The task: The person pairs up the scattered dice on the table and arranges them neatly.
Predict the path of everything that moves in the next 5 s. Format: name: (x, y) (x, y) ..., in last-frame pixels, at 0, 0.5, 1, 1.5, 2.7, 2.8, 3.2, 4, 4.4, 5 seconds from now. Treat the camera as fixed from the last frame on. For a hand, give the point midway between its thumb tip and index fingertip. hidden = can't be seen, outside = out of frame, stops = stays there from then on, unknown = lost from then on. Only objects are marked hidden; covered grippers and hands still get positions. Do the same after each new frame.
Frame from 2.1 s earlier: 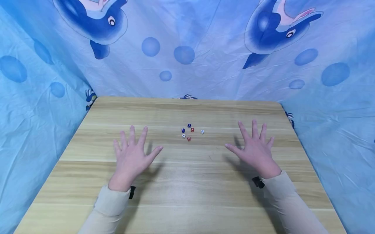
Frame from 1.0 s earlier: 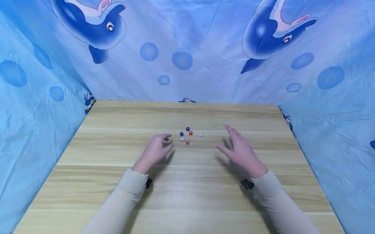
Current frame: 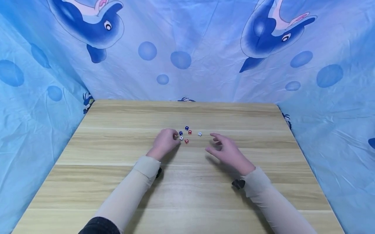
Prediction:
white die: (181, 138) (181, 138) (182, 139) (183, 149) (190, 153) stops
left hand: (176, 140) (178, 141) (179, 142) (180, 150) (186, 155) stops
right hand: (205, 142) (204, 144) (204, 146) (200, 151) (186, 156) (186, 156) (186, 156) (195, 141) (197, 135) (196, 139)

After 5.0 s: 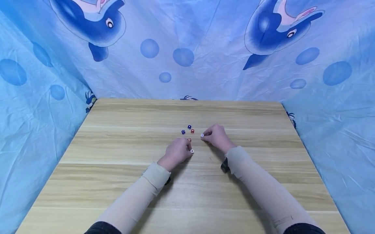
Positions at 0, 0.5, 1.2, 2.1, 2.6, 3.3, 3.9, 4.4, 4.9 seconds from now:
white die: (202, 135) (201, 146) (196, 151) stops
left hand: (189, 155) (188, 155) (189, 155) (187, 151) (185, 142) (186, 144) (187, 147) stops
right hand: (198, 138) (196, 149) (192, 155) (192, 154) (192, 155) (192, 155) (192, 155) (192, 155) (195, 151)

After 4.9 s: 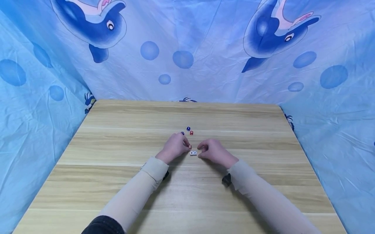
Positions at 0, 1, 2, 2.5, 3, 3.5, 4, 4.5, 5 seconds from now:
red die: (192, 133) (192, 133) (195, 147) stops
blue die: (182, 133) (182, 133) (182, 133) (182, 133) (182, 133) (182, 133) (182, 135) (188, 139) (190, 140)
left hand: (187, 150) (187, 150) (188, 149) (188, 149) (184, 143) (178, 134) (180, 137) (185, 143) (188, 144)
right hand: (194, 153) (187, 135) (190, 149) stops

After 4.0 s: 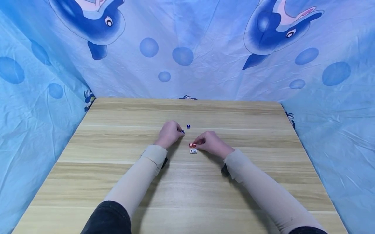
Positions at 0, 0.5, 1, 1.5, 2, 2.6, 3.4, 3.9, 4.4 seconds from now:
blue die: (182, 133) (188, 137) stops
blue die: (189, 127) (189, 127) (189, 127) (189, 127) (189, 127) (188, 126) (192, 134) (193, 138) (193, 138)
left hand: (180, 135) (185, 141) (188, 142) stops
right hand: (191, 147) (190, 148) (190, 147) (194, 143) (188, 129) (184, 128) (189, 136) (190, 140) (190, 140)

